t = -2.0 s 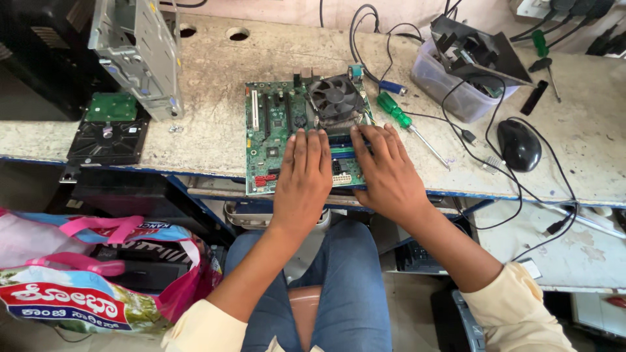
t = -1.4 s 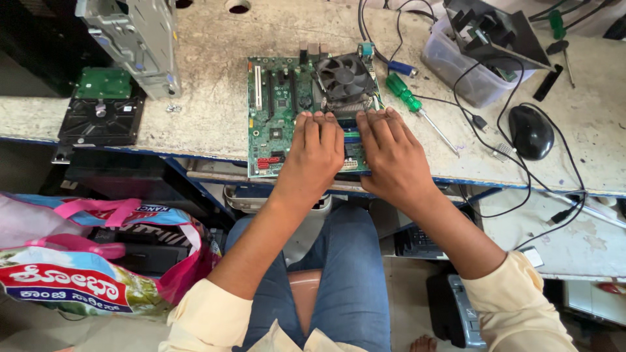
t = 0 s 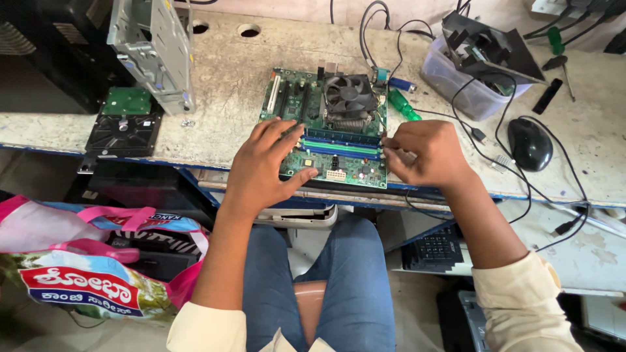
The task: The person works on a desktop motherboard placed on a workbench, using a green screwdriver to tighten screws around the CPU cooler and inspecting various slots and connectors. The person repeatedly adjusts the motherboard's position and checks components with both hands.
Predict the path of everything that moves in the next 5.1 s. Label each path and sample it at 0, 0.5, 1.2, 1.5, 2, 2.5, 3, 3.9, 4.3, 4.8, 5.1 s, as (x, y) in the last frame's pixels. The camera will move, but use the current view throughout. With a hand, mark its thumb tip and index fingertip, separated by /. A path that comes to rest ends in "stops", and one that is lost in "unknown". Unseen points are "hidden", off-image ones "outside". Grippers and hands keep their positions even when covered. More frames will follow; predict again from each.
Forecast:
RAM stick: (341, 137) (341, 137) (343, 136) (343, 134) (362, 118) (358, 122) (352, 127) (340, 147) stops
left hand: (314, 174)/(299, 132) (308, 162)/(295, 137) (308, 165)/(304, 125) (309, 165)/(306, 120) (311, 170)/(309, 131) (306, 169)/(294, 128) (292, 146)/(273, 105) (293, 168)/(304, 132) (295, 168)/(305, 132) stops
right hand: (389, 154)/(393, 151) (390, 152)/(401, 154) (378, 142)/(379, 136) (379, 140)/(381, 135) (400, 125)/(400, 125) (395, 127)/(397, 125) (389, 135)/(390, 134) (380, 150)/(380, 148) (380, 151)/(381, 149) (378, 154)/(380, 144) (382, 156)/(379, 150)

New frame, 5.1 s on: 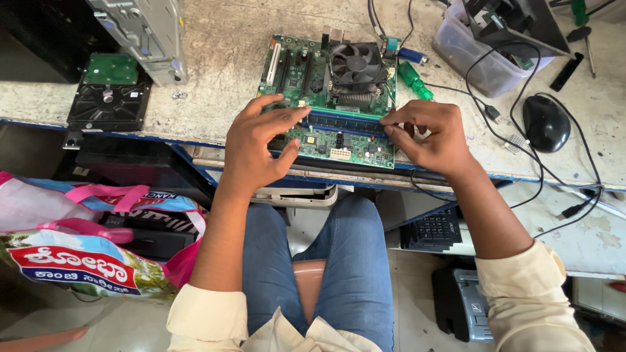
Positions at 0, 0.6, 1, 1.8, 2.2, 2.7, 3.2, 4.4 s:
green motherboard with CPU fan: (328, 100) (328, 100) (328, 100) (328, 100) (328, 100) (329, 99) (332, 96) (326, 87)
RAM stick: (346, 124) (352, 125) (350, 125) (349, 127) (351, 126) (370, 129) (322, 117) (291, 101)
large green-handled screwdriver: (422, 90) (422, 90) (422, 90) (422, 90) (422, 90) (437, 88) stops
left hand: (296, 141)/(308, 108) (332, 159)/(339, 118) (328, 138)/(340, 106) (332, 126)/(338, 112) (330, 157)/(342, 118) (379, 167)/(363, 114) (399, 146)/(387, 122) (319, 146)/(313, 133)
right hand: (390, 131)/(387, 124) (363, 167)/(374, 118) (368, 148)/(365, 114) (360, 154)/(360, 118) (386, 131)/(403, 106) (406, 100)/(423, 97) (410, 101)/(428, 101) (417, 103)/(429, 95)

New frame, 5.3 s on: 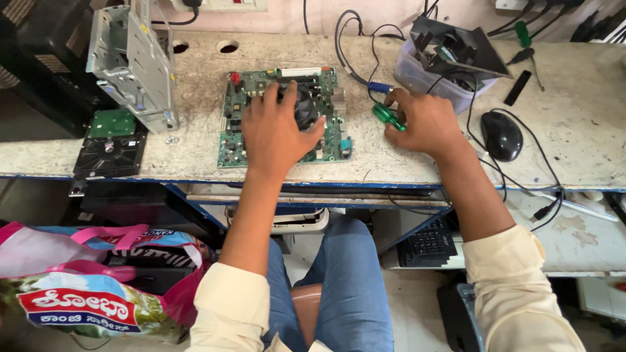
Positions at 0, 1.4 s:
large green-handled screwdriver: (395, 120) (412, 134)
left hand: (320, 122)/(291, 83) (288, 130)/(276, 101)
right hand: (389, 129)/(391, 104) (443, 116)/(445, 113)

